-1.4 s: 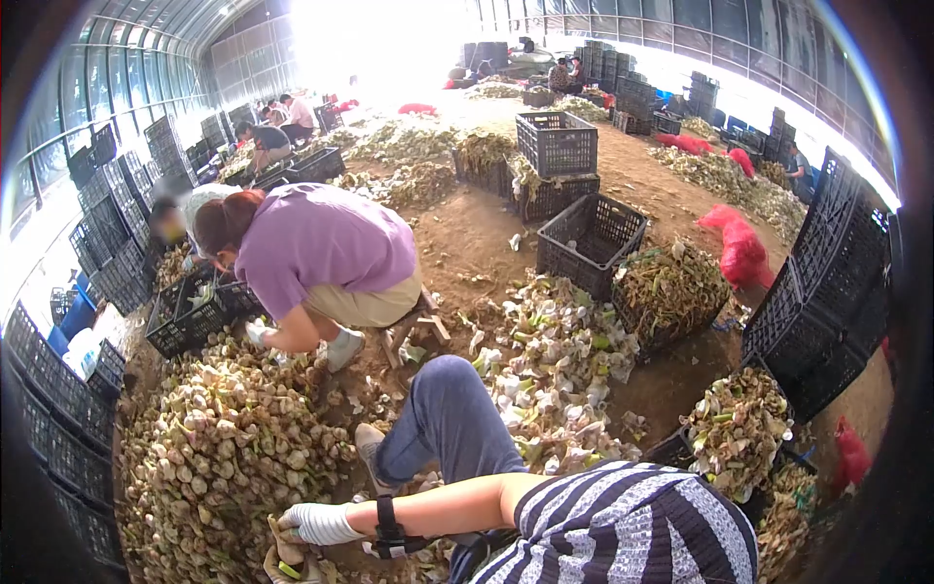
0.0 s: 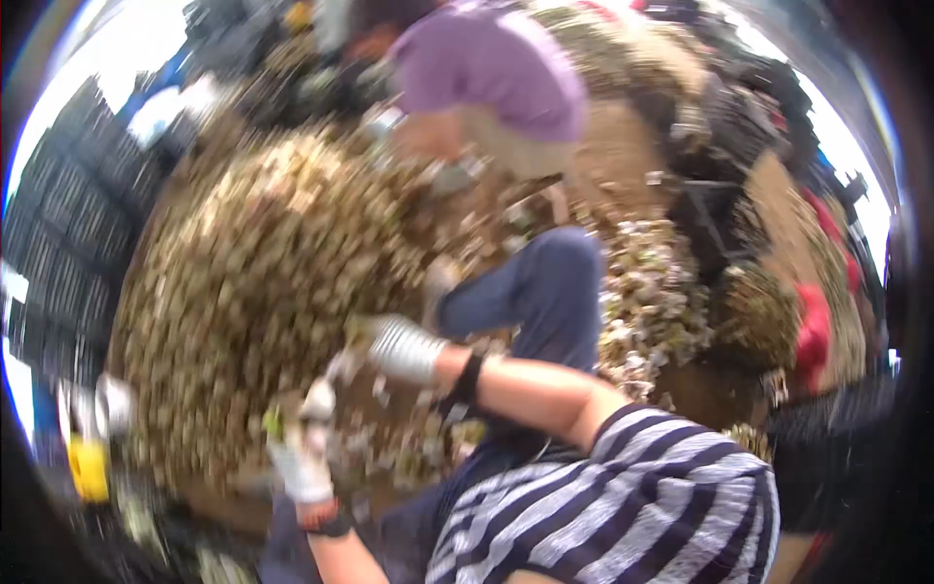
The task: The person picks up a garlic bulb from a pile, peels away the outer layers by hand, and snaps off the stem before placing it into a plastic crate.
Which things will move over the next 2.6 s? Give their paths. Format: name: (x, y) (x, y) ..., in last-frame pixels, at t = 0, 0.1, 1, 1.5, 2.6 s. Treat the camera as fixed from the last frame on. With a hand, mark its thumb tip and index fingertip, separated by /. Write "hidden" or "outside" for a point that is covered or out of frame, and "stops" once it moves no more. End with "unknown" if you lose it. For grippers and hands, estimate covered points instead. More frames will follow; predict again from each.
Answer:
white garlic bulbs with green stems: (317, 404) (311, 403) (288, 429) (216, 544) hidden
left hand: (293, 409)/(293, 398) (307, 418)/(292, 409) (275, 446)/(278, 436) (199, 561)/(204, 539) (293, 414)/(297, 409)
right hand: (367, 355)/(359, 362) (374, 388)/(380, 386) (320, 383)/(324, 374) (340, 430)/(332, 429) (363, 331)/(356, 328)

